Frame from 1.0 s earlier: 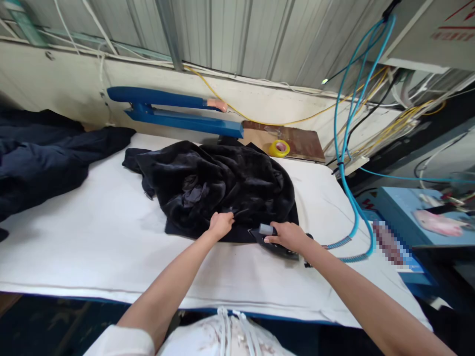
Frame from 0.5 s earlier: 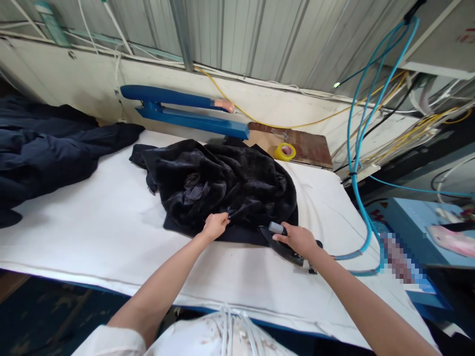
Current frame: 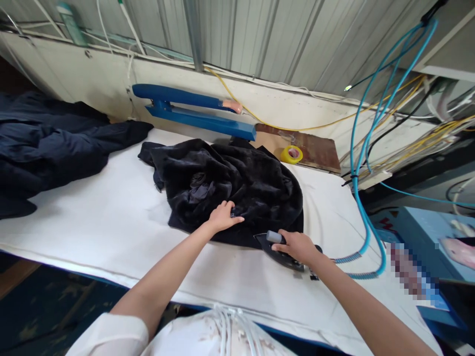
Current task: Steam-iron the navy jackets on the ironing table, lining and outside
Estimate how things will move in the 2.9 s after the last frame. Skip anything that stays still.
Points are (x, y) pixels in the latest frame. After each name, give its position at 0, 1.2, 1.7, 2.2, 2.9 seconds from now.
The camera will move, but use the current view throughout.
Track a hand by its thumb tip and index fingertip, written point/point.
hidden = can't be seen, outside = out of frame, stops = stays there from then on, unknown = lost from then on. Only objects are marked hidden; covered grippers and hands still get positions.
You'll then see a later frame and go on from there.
black steam iron with grey handle: (285, 252) (271, 251) (263, 242) (274, 258) (284, 250)
left hand: (241, 220)/(235, 213) (230, 219)/(225, 223) (232, 218)/(222, 219) (232, 217)/(221, 218) (241, 226)/(243, 223)
right hand: (272, 245)/(279, 239) (260, 249)/(266, 239) (249, 236)/(256, 228) (263, 257)/(268, 247) (272, 243)/(278, 236)

